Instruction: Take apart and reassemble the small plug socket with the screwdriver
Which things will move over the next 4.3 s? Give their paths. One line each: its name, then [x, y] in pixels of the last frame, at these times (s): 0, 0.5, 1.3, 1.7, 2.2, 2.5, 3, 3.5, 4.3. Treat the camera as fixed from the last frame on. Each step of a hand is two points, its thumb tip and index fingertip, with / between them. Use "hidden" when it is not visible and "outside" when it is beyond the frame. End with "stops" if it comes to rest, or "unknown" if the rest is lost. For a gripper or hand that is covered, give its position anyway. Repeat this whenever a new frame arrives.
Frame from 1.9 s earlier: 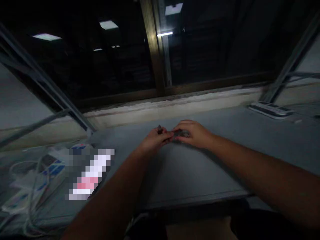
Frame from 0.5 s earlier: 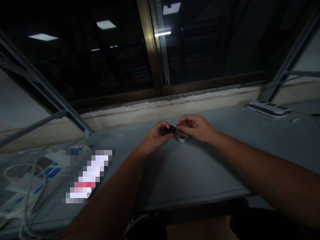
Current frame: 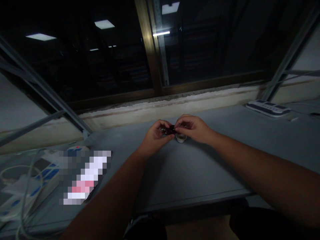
white round lamp socket: [181, 138] [181, 138] [181, 137] [179, 124] [177, 126] [177, 126] [175, 127] [175, 126] [175, 130]
left hand: [176, 137]/[169, 129] [177, 138]/[169, 131] [175, 139]/[168, 130] [174, 136]/[171, 128] [175, 136]/[173, 129] [176, 136]/[174, 128] [176, 136]/[174, 129] [176, 137]/[173, 130] [178, 139]/[171, 121]
right hand: [176, 131]/[175, 129] [176, 132]/[175, 130] [182, 142]/[180, 138] [180, 124]/[181, 121] [179, 126]/[181, 123] [179, 126]/[181, 123] [178, 128]/[179, 122] [178, 131]/[177, 121] [173, 141]/[168, 126]

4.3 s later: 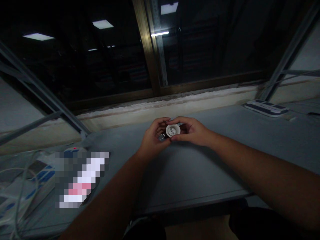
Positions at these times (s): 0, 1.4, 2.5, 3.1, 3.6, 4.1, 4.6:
black two-pin plug body: [165, 135] [159, 135] [168, 144] [168, 144] [168, 144] [170, 145] [170, 145]
white round lamp socket: [173, 131] [165, 134] [177, 145] stops
green and black screwdriver: hidden [200, 101] [194, 111] [193, 111] [193, 112] [186, 118] [187, 121]
left hand: [177, 139]/[170, 121] [171, 141]/[168, 130] [182, 155]/[185, 142] [182, 154]/[185, 141] [182, 154]/[185, 141] [183, 154]/[186, 142] [184, 155]/[187, 142]
right hand: [172, 142]/[167, 127] [198, 98]/[201, 93] [192, 116]/[202, 91] [192, 115]/[202, 92] [192, 117]/[201, 93] [187, 130]/[190, 103] [185, 135]/[193, 109]

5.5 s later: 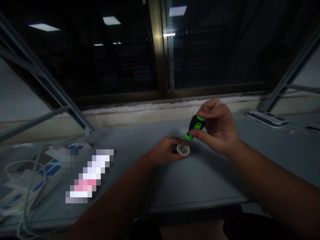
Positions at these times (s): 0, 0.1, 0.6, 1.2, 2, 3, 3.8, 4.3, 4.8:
black two-pin plug body: [175, 148] [175, 148] [176, 149] [175, 148] [176, 149] [177, 149] [176, 158] [186, 161] [186, 162]
green and black screwdriver: [195, 127] [194, 127] [192, 129] [194, 129] [194, 130] [194, 129] [200, 123] [212, 121] [208, 125]
right hand: [192, 139]/[203, 118] [197, 137]/[198, 119] [197, 133]/[194, 122] [189, 139]/[196, 121] [192, 136]/[203, 124] [193, 139]/[204, 124] [193, 139]/[210, 113] [203, 135]/[228, 108] [199, 140]/[218, 116]

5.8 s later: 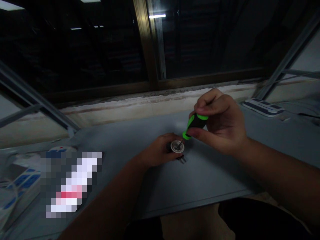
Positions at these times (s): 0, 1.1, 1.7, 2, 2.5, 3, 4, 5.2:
green and black screwdriver: [194, 126] [172, 121] [177, 117] [177, 117] [177, 117] [177, 118] [175, 120] [178, 120]
right hand: [190, 138]/[199, 120] [174, 123]/[177, 114] [176, 117]/[183, 103] [173, 122]/[177, 107] [174, 122]/[180, 108] [180, 112]/[181, 109] [175, 118]/[183, 113] [176, 121]/[191, 113]

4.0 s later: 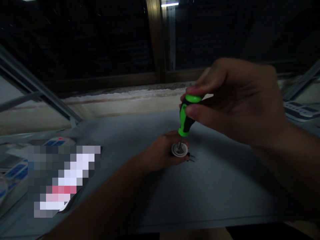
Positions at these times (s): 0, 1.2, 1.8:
right hand: [187, 114]/[199, 107] [189, 119]/[212, 108] [181, 127]/[201, 97]

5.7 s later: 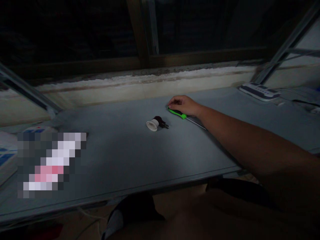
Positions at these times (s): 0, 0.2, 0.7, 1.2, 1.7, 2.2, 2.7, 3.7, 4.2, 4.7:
black two-pin plug body: [161, 123] [161, 123] [161, 128] [166, 136] [169, 139] stops
green and black screwdriver: [178, 114] [178, 114] [177, 113] [179, 101] [178, 73] [175, 79] hidden hidden hidden hidden
right hand: [168, 109]/[169, 107] [168, 108]/[168, 107] [170, 117]/[170, 107] [174, 102]/[173, 94] [176, 87]/[188, 51] [177, 97]/[192, 53] [173, 107]/[194, 59] [169, 101]/[182, 64] [183, 78]/[181, 72] [187, 61]/[179, 61]

